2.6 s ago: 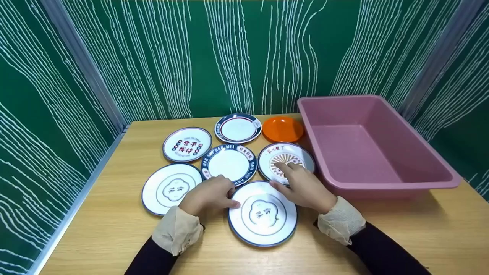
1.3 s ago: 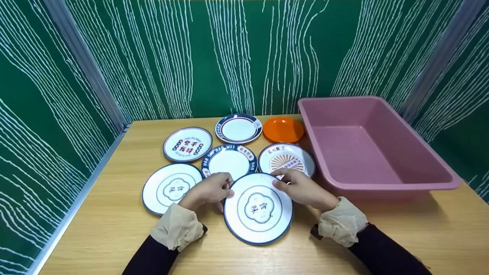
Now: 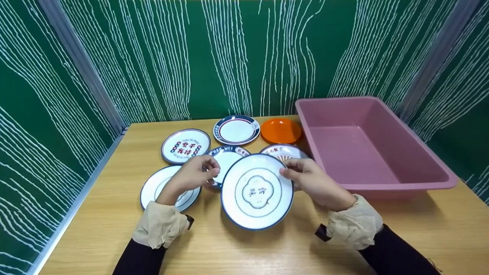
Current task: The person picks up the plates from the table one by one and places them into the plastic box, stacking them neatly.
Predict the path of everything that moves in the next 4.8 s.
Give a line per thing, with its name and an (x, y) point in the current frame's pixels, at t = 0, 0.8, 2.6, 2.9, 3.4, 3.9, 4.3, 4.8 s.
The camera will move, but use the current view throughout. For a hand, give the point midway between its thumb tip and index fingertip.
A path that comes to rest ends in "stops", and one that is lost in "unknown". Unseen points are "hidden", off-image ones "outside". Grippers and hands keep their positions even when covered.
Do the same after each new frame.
white blue-rimmed plate with flower outline: (258, 192) (284, 149) (356, 133) (354, 141) (345, 150) (343, 153) (342, 154) (343, 158)
left hand: (229, 169) (178, 160) (160, 182) stops
right hand: (287, 168) (320, 142) (390, 132) (383, 139) (370, 145) unknown

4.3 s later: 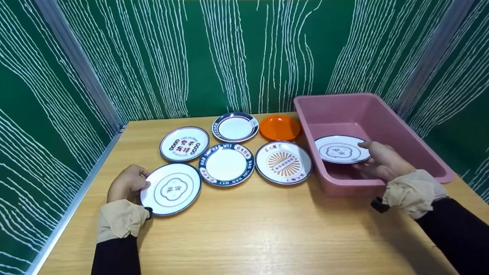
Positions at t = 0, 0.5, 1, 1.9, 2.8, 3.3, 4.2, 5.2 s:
white blue-rimmed plate with flower outline: (342, 150) (342, 154) (341, 155) (357, 161) stops
white blue-rimmed plate with flower outline: (172, 189) (172, 189) (172, 189) (169, 184) (164, 169) (172, 148) (199, 131) (225, 130)
left hand: (159, 180) (159, 181) (159, 182) (156, 167) (153, 153) (154, 139) (177, 134) (212, 145)
right hand: (366, 145) (364, 146) (368, 144) (358, 128) (319, 130) (303, 131) (274, 130) (261, 133)

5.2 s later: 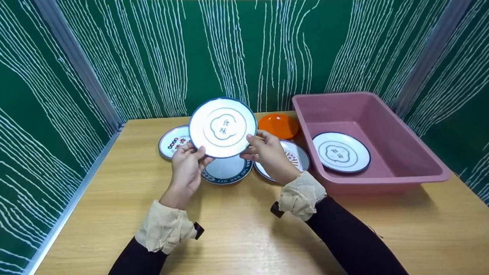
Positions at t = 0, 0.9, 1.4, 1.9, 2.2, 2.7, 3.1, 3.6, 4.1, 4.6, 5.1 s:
white blue-rimmed plate with flower outline: (223, 128) (236, 128) (254, 122) (273, 116) (286, 114) (304, 120) (327, 119) (346, 124) (352, 138) (347, 143) (342, 145)
plate with blue HAO SHI HAO WEI lettered rim: (226, 166) (226, 166) (226, 166) (225, 163) (225, 163) (225, 163) (225, 162) (225, 159) (224, 155) (223, 148) (222, 144)
left hand: (210, 143) (214, 147) (211, 158) (211, 164) (213, 168) (212, 166) (210, 160) (211, 153) (211, 148) (209, 142) (206, 138)
right hand: (259, 132) (270, 132) (290, 124) (310, 120) (323, 119) (342, 124) (363, 126) (385, 131) (380, 137) (369, 140) (362, 147)

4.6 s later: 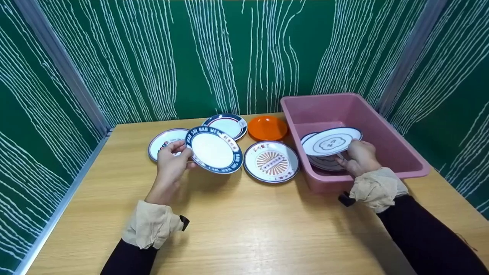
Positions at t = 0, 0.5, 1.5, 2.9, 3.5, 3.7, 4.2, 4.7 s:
white blue-rimmed plate with flower outline: (332, 142) (328, 146) (325, 149) (333, 149) stops
plate with blue HAO SHI HAO WEI lettered rim: (213, 150) (212, 146) (214, 138) (231, 133) (240, 138) (241, 139) (241, 137) (246, 133)
left hand: (199, 145) (196, 141) (196, 136) (212, 141) (225, 150) (227, 152) (228, 153) (221, 148)
right hand: (353, 139) (347, 145) (344, 141) (299, 119) (281, 125) (281, 126) (280, 129) (285, 126)

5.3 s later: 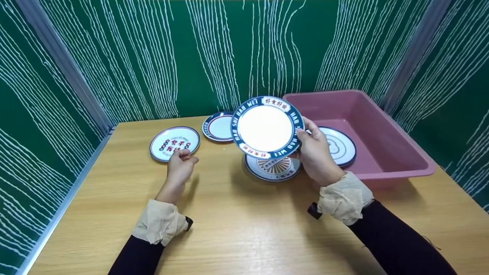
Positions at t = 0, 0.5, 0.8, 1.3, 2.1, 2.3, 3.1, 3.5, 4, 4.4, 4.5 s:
plate with blue HAO SHI HAO WEI lettered rim: (267, 128) (289, 128) (300, 126) (320, 123) (330, 127) (331, 127) (335, 140) (334, 144) (330, 146) stops
left hand: (204, 153) (185, 151) (181, 150) (168, 156) (169, 158) (172, 159) (165, 155) (167, 153) (166, 150) stops
right hand: (310, 120) (333, 121) (345, 122) (362, 124) (370, 127) (372, 128) (368, 136) (364, 141) (358, 139) unknown

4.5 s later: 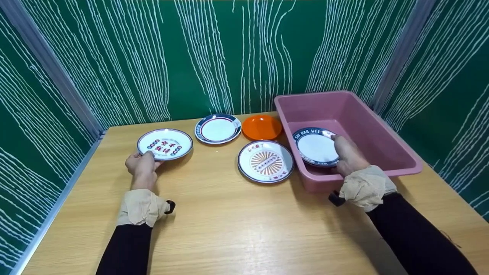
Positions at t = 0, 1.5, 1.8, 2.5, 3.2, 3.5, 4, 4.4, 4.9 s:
white plate with red Chinese characters: (165, 145) (196, 127) (206, 125) (220, 125) (234, 128) (239, 129) (248, 130) (276, 119) (302, 112)
left hand: (156, 151) (182, 131) (190, 129) (201, 129) (214, 132) (218, 135) (230, 138) (238, 145) (245, 158)
right hand: (338, 140) (343, 126) (327, 122) (294, 118) (280, 123) (279, 128) (290, 130) (316, 119) (344, 111)

